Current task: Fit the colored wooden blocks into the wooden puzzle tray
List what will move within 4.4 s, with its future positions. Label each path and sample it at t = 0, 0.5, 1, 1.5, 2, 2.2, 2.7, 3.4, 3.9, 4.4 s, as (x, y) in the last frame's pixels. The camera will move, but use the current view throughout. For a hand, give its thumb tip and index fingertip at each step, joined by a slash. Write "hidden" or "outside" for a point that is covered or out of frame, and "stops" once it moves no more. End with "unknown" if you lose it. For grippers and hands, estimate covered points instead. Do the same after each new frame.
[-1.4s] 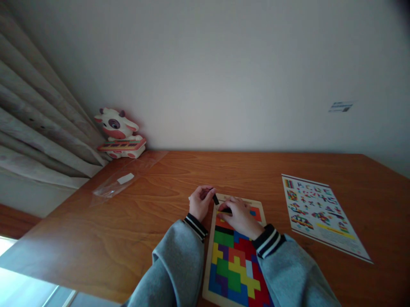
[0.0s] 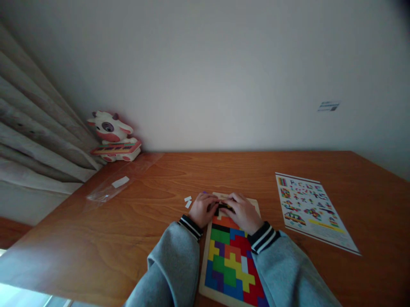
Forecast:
black T-shaped block: (226, 207) (227, 211) (224, 211) (230, 211) (230, 210) (226, 211) (224, 210) (226, 204) (225, 206) (218, 213)
black straight block: (217, 211) (215, 209) (221, 206) (227, 203) stops
left hand: (217, 204)/(221, 202) (216, 203)/(219, 202) (221, 206)/(223, 204) (228, 217)/(231, 217) (227, 214)/(228, 215) (223, 208)/(224, 209) (225, 212)/(226, 208) (222, 206)/(224, 203) (216, 206)/(222, 199) (213, 208)/(220, 204)
right hand: (223, 208)/(221, 204) (223, 212)/(220, 210) (231, 208)/(225, 202) (234, 203)/(231, 200) (230, 202)/(229, 202) (230, 208)/(229, 206) (232, 209)/(231, 207) (231, 200)/(231, 199) (228, 198)/(229, 196) (219, 208)/(219, 203)

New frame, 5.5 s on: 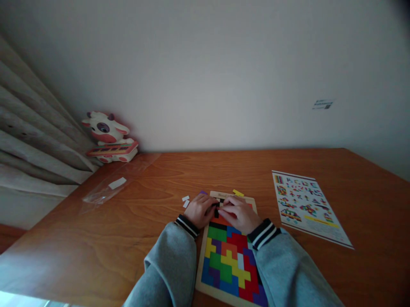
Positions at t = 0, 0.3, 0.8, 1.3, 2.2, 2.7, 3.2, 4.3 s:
red wooden block: (236, 206) (236, 206) (236, 206) (236, 206) (236, 206) (236, 206) (239, 205) (252, 195)
right hand: (221, 210)/(219, 210) (239, 194)/(236, 194) (237, 198)/(235, 198) (236, 199)/(232, 199) (224, 201)/(223, 198) (226, 199)/(223, 200) (232, 207)/(232, 200) (243, 191)/(242, 191)

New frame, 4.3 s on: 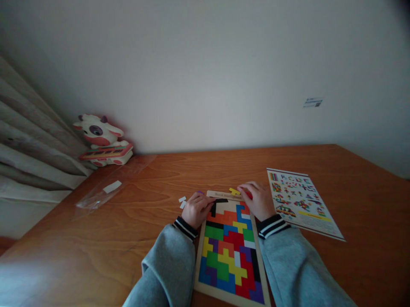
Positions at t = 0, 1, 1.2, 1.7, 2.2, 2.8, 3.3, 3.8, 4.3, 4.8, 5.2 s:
red wooden block: (247, 194) (254, 196) (254, 196) (251, 195) (249, 193) (244, 192) (222, 206) (220, 200) (220, 206) (222, 208) (221, 210)
left hand: (212, 203)/(216, 200) (213, 206)/(216, 201) (213, 206)/(216, 201) (212, 205)/(217, 201) (213, 206)/(217, 202) (214, 205)/(217, 201) (218, 210)/(222, 205) (216, 205)/(218, 200) (216, 207)/(218, 203) (213, 208)/(219, 207) (213, 207)/(218, 203)
right hand: (239, 190)/(238, 190) (231, 204)/(223, 202) (227, 203)/(224, 200) (232, 196)/(229, 196) (250, 197)/(250, 190) (243, 195)/(243, 192) (220, 214)/(218, 202) (224, 203)/(222, 202) (225, 204)/(220, 203) (228, 203)/(222, 204) (225, 205)/(222, 206)

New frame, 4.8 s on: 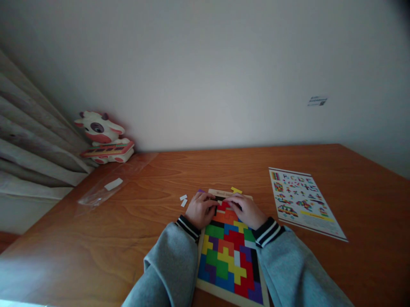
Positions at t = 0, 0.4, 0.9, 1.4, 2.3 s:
purple wooden block: (201, 191) (201, 191) (201, 191) (197, 195) (223, 200)
left hand: (214, 206)/(220, 206) (214, 205)/(219, 202) (192, 192)/(196, 186) (200, 197)/(201, 189) (222, 199)/(226, 197)
right hand: (229, 202)/(223, 203) (226, 204)/(223, 204) (249, 186)/(246, 185) (245, 187)/(243, 186) (243, 189)/(240, 189)

